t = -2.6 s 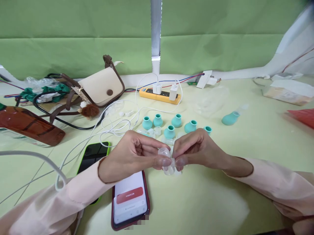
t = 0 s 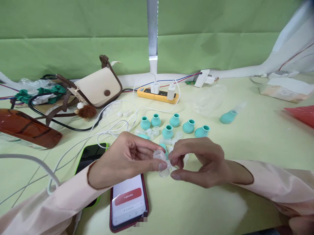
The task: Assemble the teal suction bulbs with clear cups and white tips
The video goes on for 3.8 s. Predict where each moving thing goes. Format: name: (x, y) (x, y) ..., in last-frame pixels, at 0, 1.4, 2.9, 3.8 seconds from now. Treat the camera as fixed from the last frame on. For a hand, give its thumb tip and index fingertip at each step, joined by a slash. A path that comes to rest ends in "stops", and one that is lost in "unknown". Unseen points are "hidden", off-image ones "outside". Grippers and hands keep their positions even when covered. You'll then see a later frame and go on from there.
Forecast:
clear plastic cup: (161, 163) (162, 164) (161, 166) (151, 146)
small white valve: (170, 164) (171, 165) (177, 151) hidden
left hand: (164, 168)/(171, 154) (167, 170)/(176, 151) (162, 172)/(169, 157) (148, 149)/(156, 145)
right hand: (174, 177)/(172, 166) (178, 165)/(178, 172) (180, 155)/(182, 158) (184, 143)/(189, 150)

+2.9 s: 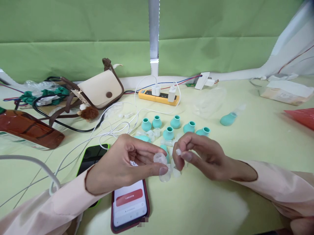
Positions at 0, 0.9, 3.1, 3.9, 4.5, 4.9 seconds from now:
clear plastic cup: (162, 166) (152, 147) hidden hidden hidden hidden
teal suction bulb: (228, 119) (228, 119) hidden (165, 186) (155, 181) (147, 178)
clear plastic cup: (237, 112) (237, 112) hidden (180, 186) (159, 155) (166, 174)
white cone tip: (242, 108) (242, 108) hidden (190, 180) (176, 163) (189, 178)
left hand: (164, 172)/(171, 157) (149, 150)/(157, 147) (171, 166)/(169, 133) (190, 203)/(184, 188) (175, 157)/(176, 152) (183, 193)/(180, 178)
right hand: (181, 156)/(183, 159) (185, 145)/(190, 152) unknown

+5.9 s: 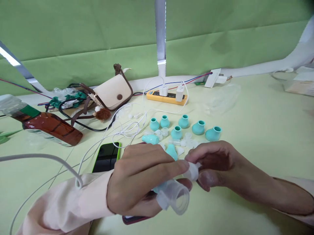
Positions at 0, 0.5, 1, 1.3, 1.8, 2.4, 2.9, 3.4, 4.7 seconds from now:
teal suction bulb: (156, 189) (150, 175) (148, 164) (154, 158) (169, 165) (173, 195) (175, 204) (175, 204) (163, 180)
clear plastic cup: (174, 196) (168, 182) (174, 156) (176, 152) (187, 151) (193, 165) (192, 169) (191, 166) (188, 161)
white cone tip: (191, 171) (187, 142) (179, 134) hidden hidden hidden hidden hidden hidden
left hand: (185, 186)/(191, 173) (174, 185)/(183, 169) (187, 172)/(185, 150) (183, 166)/(185, 146) (190, 165)/(187, 144) (189, 183)/(182, 157) (196, 181)/(185, 162) (195, 178)/(182, 161) (189, 171)/(191, 154)
right hand: (197, 180)/(188, 165) (188, 145)/(184, 142) (186, 136)/(182, 138) (188, 142)/(183, 143) (197, 161)/(195, 161) (243, 189)/(200, 180) (239, 185)/(204, 181) (243, 188)/(209, 186) (190, 144)/(192, 149)

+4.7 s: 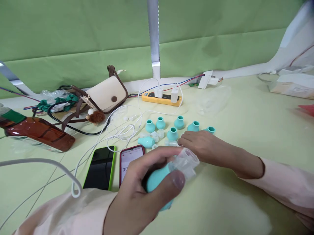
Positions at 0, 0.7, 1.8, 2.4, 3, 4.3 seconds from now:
teal suction bulb: (159, 185) (178, 179) (155, 176) (152, 134) (154, 128) (155, 130)
clear plastic cup: (184, 164) hidden (227, 177) (203, 137) (197, 135) (212, 157)
left hand: (185, 174)/(187, 157) (193, 188)/(177, 182) (183, 187)/(180, 173) (161, 135)/(163, 128) (154, 127)/(154, 123) (175, 190)/(177, 158)
right hand: (185, 145)/(187, 150) (178, 173)/(197, 185) (245, 174)/(226, 191) (196, 139)/(218, 142) (194, 136)/(200, 136) (213, 160)/(206, 159)

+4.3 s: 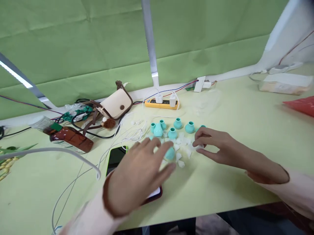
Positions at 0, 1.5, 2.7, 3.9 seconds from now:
clear plastic cup: (199, 146) (188, 161) (178, 179) (161, 178)
left hand: (171, 162)/(172, 146) (183, 190)/(182, 177) (182, 179)/(176, 172) (165, 177)/(166, 171)
right hand: (200, 149)/(195, 148) (193, 165)/(189, 160) (186, 163)/(186, 160) (189, 160)/(190, 162)

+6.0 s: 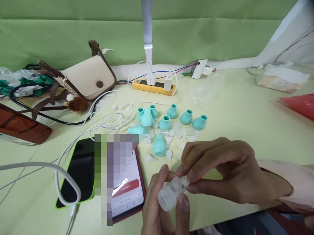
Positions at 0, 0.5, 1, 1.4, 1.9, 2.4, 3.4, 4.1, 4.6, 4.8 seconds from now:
small white valve: (185, 181) (184, 179) hidden hidden hidden (177, 185) (175, 192) (175, 194) (175, 196) (177, 198)
right hand: (192, 194)/(191, 195) (187, 186)/(183, 184) (183, 183)/(182, 183) (180, 181)/(180, 178) (179, 176)/(177, 179) (182, 191)/(177, 183) (180, 198)/(174, 187) (182, 201)/(168, 188) (180, 202)/(173, 192) (181, 203)/(182, 194)

